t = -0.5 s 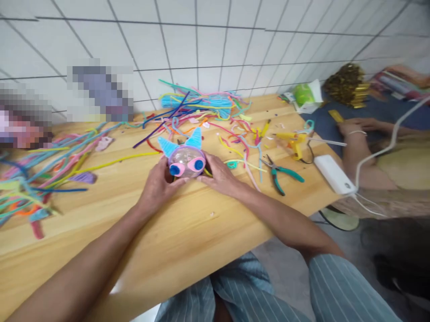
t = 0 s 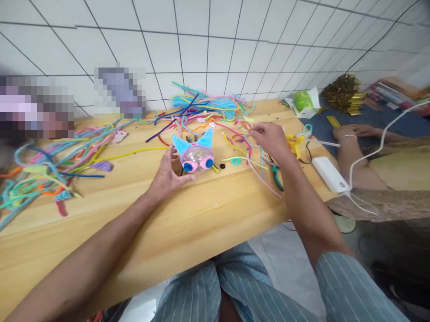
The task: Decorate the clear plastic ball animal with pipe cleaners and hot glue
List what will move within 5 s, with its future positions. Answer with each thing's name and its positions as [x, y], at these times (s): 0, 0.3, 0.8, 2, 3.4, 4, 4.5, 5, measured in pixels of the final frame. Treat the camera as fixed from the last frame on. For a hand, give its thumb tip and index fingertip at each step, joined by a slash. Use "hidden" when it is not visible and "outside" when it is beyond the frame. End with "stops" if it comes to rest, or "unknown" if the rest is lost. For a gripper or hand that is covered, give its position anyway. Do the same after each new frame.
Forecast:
hot pink pipe cleaner: hidden [240, 135] [281, 81] [245, 206] [235, 198] [235, 195] [245, 177] [255, 174]
left hand: [195, 175]/[178, 149] [170, 160]/[159, 145] [160, 152]/[161, 150] [227, 218]/[225, 222] [210, 207]/[210, 204] [210, 201]/[207, 205] [207, 194]/[202, 203] [210, 198]/[205, 207]
right hand: [247, 134]/[244, 134] [238, 137]/[237, 136] [270, 87]/[275, 90] [228, 219]/[222, 216] [225, 200]/[222, 205] [221, 196]/[218, 200] [234, 180]/[231, 184] [243, 176]/[244, 183]

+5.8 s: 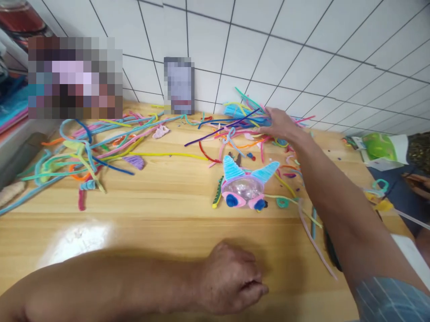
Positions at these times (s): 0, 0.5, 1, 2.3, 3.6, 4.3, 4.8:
bundle of mostly light blue pipe cleaners: [268, 107] [265, 94] [269, 86] [261, 119] [261, 118] [254, 117] [253, 117]
left hand: [264, 296]/[244, 291] [267, 299]/[247, 293] [267, 301]/[245, 293] [266, 292]/[245, 288] [262, 293]/[241, 288] [217, 112]/[211, 131] [222, 116]/[223, 114]

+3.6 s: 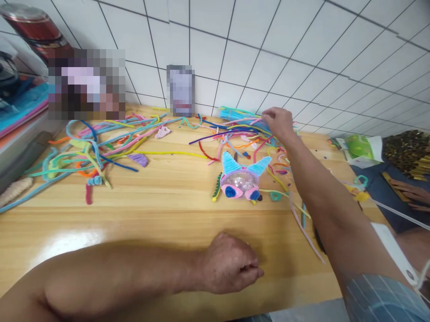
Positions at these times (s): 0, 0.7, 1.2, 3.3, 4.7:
left hand: [259, 278]/[240, 275] [217, 114]/[211, 131] [220, 119]/[221, 117] [210, 270]/[211, 266] [142, 125]/[140, 121]
right hand: [263, 117]/[259, 116] [246, 120]/[245, 110] [256, 124]/[252, 119] outside/[234, 304] [273, 119]/[274, 111]

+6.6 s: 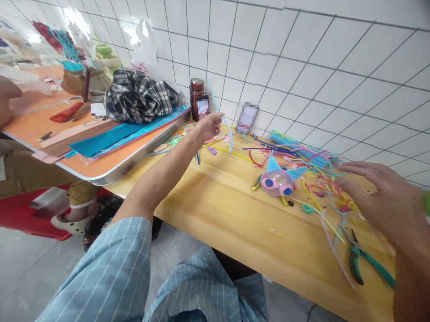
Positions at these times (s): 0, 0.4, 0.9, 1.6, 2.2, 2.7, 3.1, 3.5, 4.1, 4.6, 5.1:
light blue pipe cleaner: [221, 117] [264, 168] [287, 228] [289, 233] [294, 245] [299, 246] [300, 254] [295, 249] [233, 114] [225, 135] [225, 135]
left hand: [223, 115]/[222, 115] [275, 174]/[262, 179] [312, 259]/[290, 250] [271, 230]/[258, 230] [261, 231]/[250, 234] [254, 239]/[249, 243] [251, 225]/[250, 229] [250, 224]/[246, 229] [195, 127]/[194, 129] [191, 133]/[187, 133] [198, 129]/[192, 130]
right hand: [337, 176]/[334, 170] [293, 185]/[292, 177] [289, 217]/[288, 212] [293, 235]/[281, 228] [273, 235]/[265, 230] [267, 232]/[261, 241] [270, 231]/[266, 241] [265, 229]/[262, 229] [270, 207]/[277, 197] [269, 203]/[271, 196] [265, 204]/[266, 199]

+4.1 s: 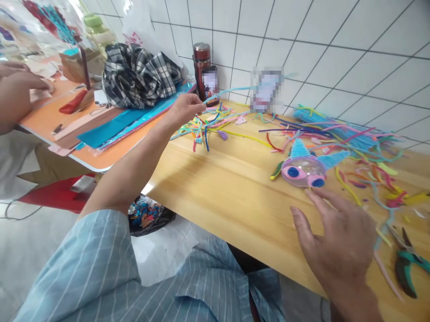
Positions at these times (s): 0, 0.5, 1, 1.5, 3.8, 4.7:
light blue pipe cleaner: [247, 88] [237, 116] [237, 116] [237, 116] hidden hidden
left hand: [202, 107]/[201, 111] [198, 116]/[194, 116] [206, 111]/[200, 112] [204, 102]/[200, 105] unknown
right hand: [295, 202]/[304, 190] [292, 197]/[296, 188] [286, 197]/[288, 191] [285, 199]/[285, 192] [282, 198]/[280, 194] [315, 236]/[304, 232]

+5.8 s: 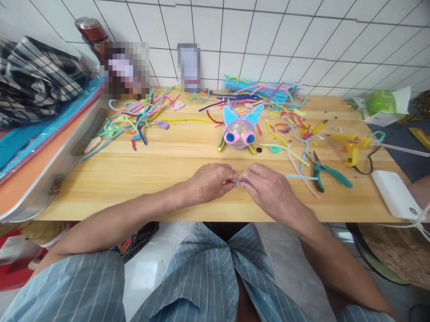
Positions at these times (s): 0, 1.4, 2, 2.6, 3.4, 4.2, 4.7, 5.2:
light blue pipe cleaner: [277, 178] [282, 180] [274, 178] [274, 185] [268, 147] [281, 159] [258, 163] [262, 169]
left hand: [232, 183]/[233, 188] [229, 181]/[227, 185] [239, 173]/[229, 178] [245, 174]/[236, 177] [238, 164]/[228, 168] [241, 170]/[234, 174] [242, 153]/[236, 162] [243, 162]/[233, 168]
right hand: [242, 178]/[239, 183] [240, 174]/[240, 183] [245, 170]/[244, 179] [248, 169]/[248, 174] [267, 163]/[263, 163] [247, 165]/[245, 171] [242, 160]/[242, 166] [246, 166]/[245, 171]

